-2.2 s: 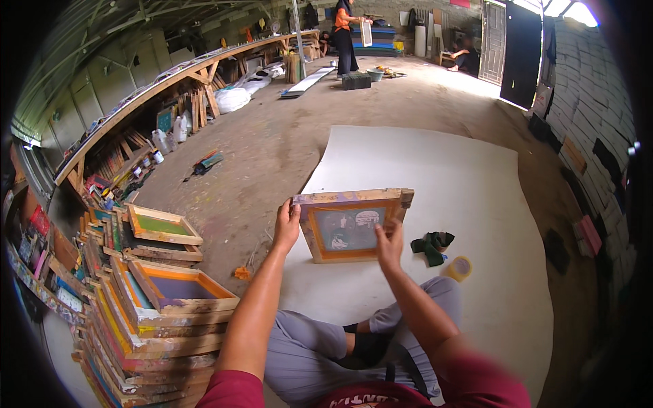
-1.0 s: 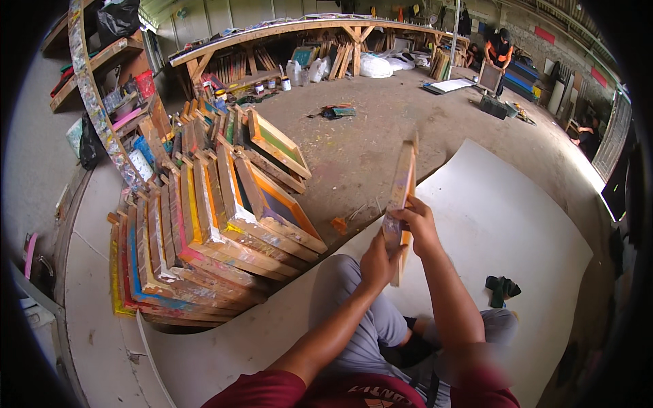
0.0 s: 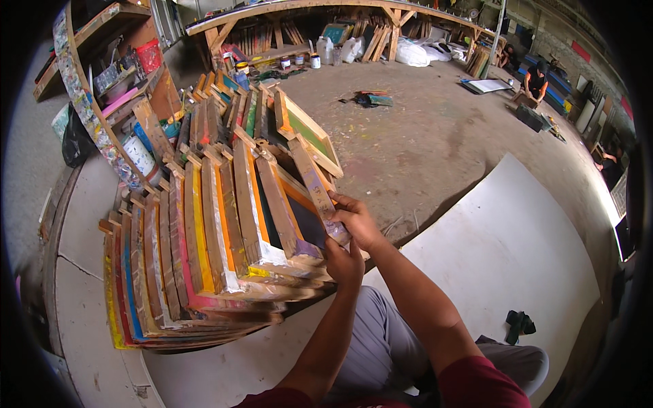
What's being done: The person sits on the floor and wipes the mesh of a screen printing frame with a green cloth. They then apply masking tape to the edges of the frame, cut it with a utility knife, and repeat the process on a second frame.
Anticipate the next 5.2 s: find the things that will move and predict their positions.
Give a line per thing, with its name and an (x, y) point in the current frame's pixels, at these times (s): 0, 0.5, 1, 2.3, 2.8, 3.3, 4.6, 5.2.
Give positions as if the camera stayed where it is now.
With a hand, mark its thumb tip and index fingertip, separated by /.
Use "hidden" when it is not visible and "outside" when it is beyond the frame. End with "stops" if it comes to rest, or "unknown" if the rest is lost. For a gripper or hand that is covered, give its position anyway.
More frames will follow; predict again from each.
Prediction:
wooden screen frame with blue-grey mesh: (318, 199) (311, 205) (318, 215) stops
wooden screen frame with green mesh: (308, 134) (308, 134) (308, 134) (304, 135) (330, 142) (412, 178) (463, 287) (461, 290)
left hand: (355, 239)/(331, 237) (360, 251)/(323, 241) (348, 245)/(341, 229) (323, 183)/(315, 183) (331, 161)/(328, 159) (422, 202)/(399, 197) (439, 326)/(431, 322) (418, 302)/(411, 295)
right hand: (330, 216)/(327, 195) (310, 224)/(313, 205) (345, 219)/(347, 211) (294, 154)/(300, 142) (348, 175)/(352, 160) (429, 225)/(431, 206) (470, 329)/(474, 321) (464, 327)/(471, 329)

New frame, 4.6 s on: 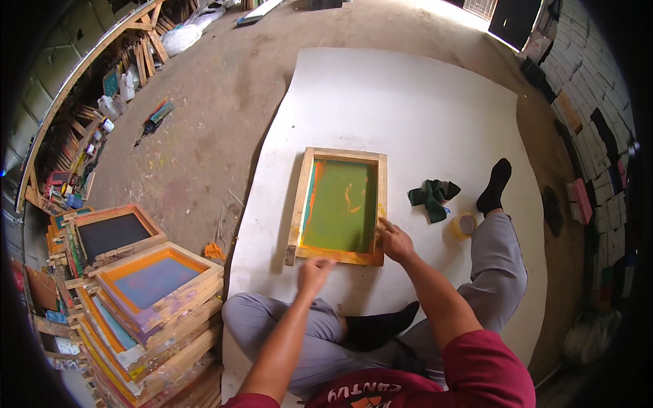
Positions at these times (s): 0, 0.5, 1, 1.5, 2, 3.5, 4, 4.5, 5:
wooden screen frame with green mesh: (340, 207) (346, 211) (344, 214) (345, 213) (347, 214) (348, 216) stops
dark green cloth: (433, 198) (433, 198) (437, 188) (431, 204) (415, 169) (300, 145) (359, 150) (391, 186) (386, 235)
left hand: (343, 264)/(336, 264) (307, 258)/(296, 256) (306, 268)/(295, 266) (308, 267)/(297, 265) (313, 267)/(299, 265) (322, 277)/(307, 273) (322, 272)/(308, 268) (318, 270)/(304, 267) (314, 262)/(305, 264)
right hand: (384, 238)/(382, 228) (377, 239)/(389, 233) (427, 203)/(428, 200) (421, 216)/(424, 215) (416, 177)/(414, 166) (300, 166)/(302, 164) (381, 163)/(384, 159) (393, 218)/(396, 214) (378, 268)/(381, 262)

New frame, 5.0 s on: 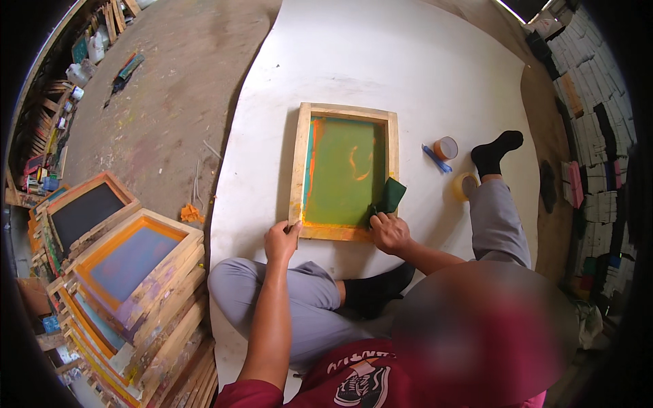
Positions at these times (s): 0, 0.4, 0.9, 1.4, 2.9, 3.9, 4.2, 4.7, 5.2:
wooden screen frame with green mesh: (345, 172) (343, 172) (346, 172) (340, 168) (327, 160) stops
dark green cloth: (388, 201) (313, 221) (346, 158) (328, 150) stops
orange-brown tape roll: (445, 149) (445, 149) (445, 149) (445, 149) (432, 137) (379, 185) (374, 200) (390, 219) (383, 226)
left hand: (301, 225)/(291, 227) (296, 218)/(289, 222) (303, 217)/(289, 215) (298, 219)/(285, 211) (286, 198)/(269, 192) (358, 171)/(352, 164) (350, 175)/(348, 173) (353, 196)/(352, 190) (327, 201)/(329, 200)
right hand: (372, 230)/(375, 225) (309, 256)/(312, 248) (348, 173)/(355, 156) (379, 196)/(387, 190) (429, 152)/(429, 149) (391, 193)/(387, 183) (384, 194)/(380, 183) (382, 222)/(380, 188) (365, 227)/(365, 197)

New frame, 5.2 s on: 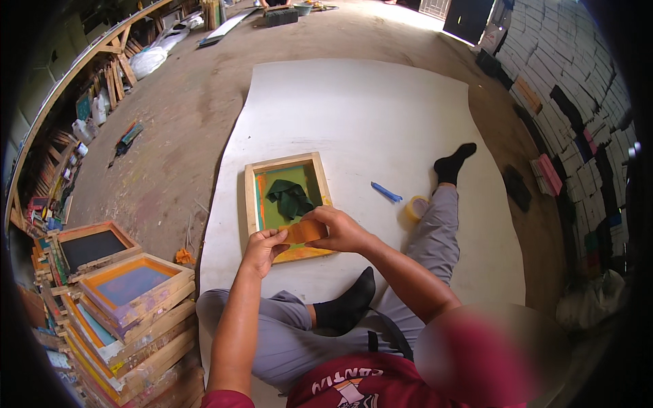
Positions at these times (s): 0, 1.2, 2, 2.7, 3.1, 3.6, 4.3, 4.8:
orange-brown tape roll: (311, 231) (363, 234) (352, 230) (342, 228) stops
blue utility knife: (386, 192) (386, 192) (386, 192) (386, 192) (369, 183) (359, 204) (340, 243) (334, 239)
left hand: (283, 231)/(286, 232) (267, 256)/(263, 259) (268, 253)/(264, 253) stops
right hand: (310, 244)/(305, 220) (361, 248)/(360, 234) (356, 242)/(354, 238) (336, 235)/(343, 218) (373, 199)/(378, 193) (367, 212)/(371, 204) (347, 256)/(349, 242) (340, 256)/(340, 238)

